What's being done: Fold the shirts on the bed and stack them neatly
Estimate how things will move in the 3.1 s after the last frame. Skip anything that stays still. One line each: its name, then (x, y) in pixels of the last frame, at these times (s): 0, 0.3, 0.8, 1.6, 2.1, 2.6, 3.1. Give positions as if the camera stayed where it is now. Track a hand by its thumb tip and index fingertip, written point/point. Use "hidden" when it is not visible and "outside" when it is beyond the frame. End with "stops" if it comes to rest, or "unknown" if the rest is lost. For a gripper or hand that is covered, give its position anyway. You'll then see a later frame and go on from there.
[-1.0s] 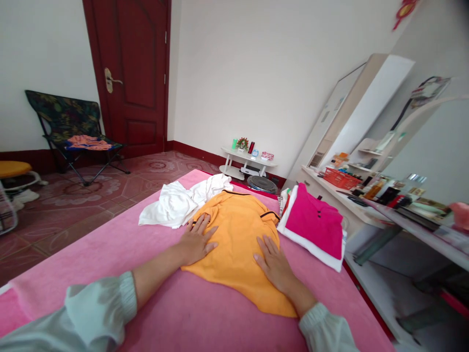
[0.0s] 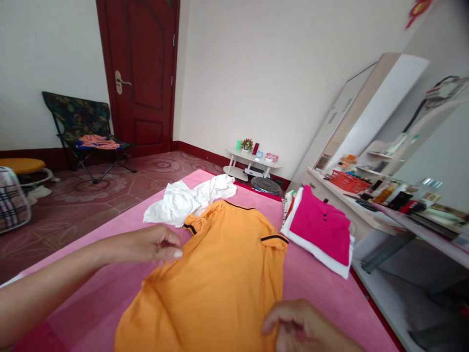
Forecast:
orange shirt with black trim: (224, 274) (225, 264) (226, 263) (232, 241) (230, 237) (233, 239) (230, 257)
left hand: (182, 255)/(180, 263) (204, 233)/(205, 211) (189, 207)/(192, 200) (211, 185)/(210, 177) (176, 280)/(191, 255) (172, 255)/(176, 267) (189, 283)/(195, 271)
right hand: (275, 341)/(268, 336) (267, 248)/(262, 226) (305, 239)/(300, 231) (279, 202)/(281, 197) (280, 313)/(275, 285) (284, 313)/(269, 302) (276, 274)/(269, 269)

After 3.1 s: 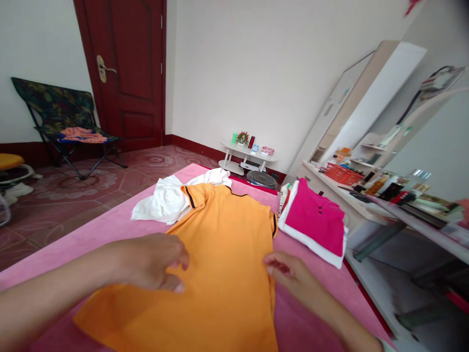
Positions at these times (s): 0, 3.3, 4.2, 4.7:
orange shirt with black trim: (224, 254) (217, 242) (213, 246) (208, 248)
left hand: (180, 284)/(186, 270) (211, 186)/(212, 180) (188, 164)/(185, 162) (178, 181)/(173, 183)
right hand: (271, 269)/(264, 264) (245, 220)/(246, 212) stops

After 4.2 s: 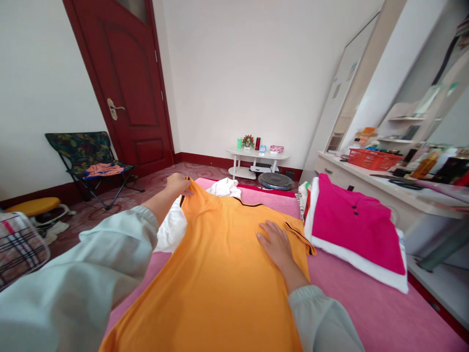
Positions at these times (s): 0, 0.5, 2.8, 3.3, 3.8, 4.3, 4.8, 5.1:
orange shirt with black trim: (227, 272) (222, 275) (225, 286) (238, 282) (244, 273) stops
left hand: (189, 181)/(186, 179) (180, 202)/(176, 204) unknown
right hand: (261, 234)/(260, 225) (261, 234)/(260, 225) (246, 232)/(247, 223) (251, 218)/(259, 204) (255, 225)/(262, 210) (257, 222)/(266, 209) (264, 227)/(270, 216) (253, 220)/(251, 212)

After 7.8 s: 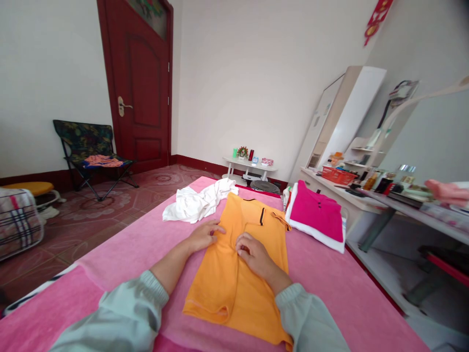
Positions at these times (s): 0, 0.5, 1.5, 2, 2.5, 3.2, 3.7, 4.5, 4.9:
orange shirt with black trim: (239, 254) (239, 256) (243, 255) (242, 254) (247, 250) (242, 250) (241, 258) (246, 261) (246, 261)
left hand: (212, 240)/(225, 233) (217, 242)/(224, 243) (226, 281)/(245, 289) (244, 231)/(245, 223) (244, 230)/(245, 222) (243, 225)/(242, 213) (242, 225)/(244, 213) (249, 219)/(247, 220) (244, 219)/(244, 220)
right hand: (241, 253)/(238, 255) (243, 250)/(237, 246) (242, 242)/(241, 248) (268, 233)/(264, 229) (277, 222)/(276, 220) (258, 194)/(258, 190) (275, 295)/(284, 293) (288, 294)/(275, 280) (297, 274)/(291, 275)

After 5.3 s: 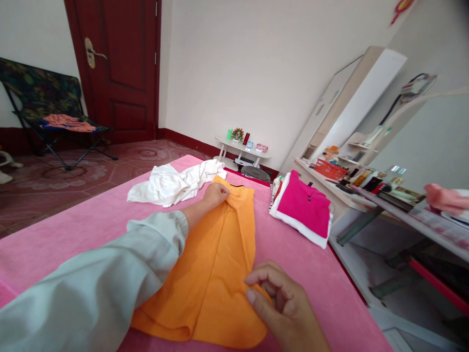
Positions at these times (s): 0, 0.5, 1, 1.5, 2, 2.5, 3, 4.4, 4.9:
orange shirt with black trim: (218, 254) (214, 239) (218, 234) (221, 233) (221, 235) (221, 236) (217, 244) (211, 247) (210, 246)
left hand: (225, 195)/(228, 195) (215, 195)/(221, 194) (218, 200)/(224, 200) (216, 196)/(220, 191) (218, 198)/(220, 194) (218, 198)/(219, 194) (218, 199)/(218, 187) (223, 209)/(220, 215) (226, 213)/(222, 216)
right hand: (246, 290)/(246, 287) (199, 272)/(196, 268) (230, 190)/(229, 185) (241, 185)/(240, 181) (249, 193)/(249, 196) (246, 198)/(246, 195) (232, 204)/(237, 196) (189, 318)/(191, 316) (194, 312)/(193, 314)

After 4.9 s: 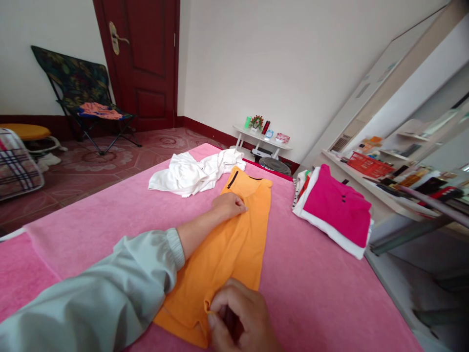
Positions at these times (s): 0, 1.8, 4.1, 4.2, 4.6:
orange shirt with black trim: (229, 242) (247, 259) (244, 227) (242, 223) (251, 228)
left hand: (247, 208)/(242, 211) (229, 253)/(222, 256) (228, 270)/(231, 244) unknown
right hand: (215, 320)/(214, 322) (277, 258)/(265, 261) (256, 239)/(254, 224) (258, 237)/(254, 225) (264, 232)/(258, 225)

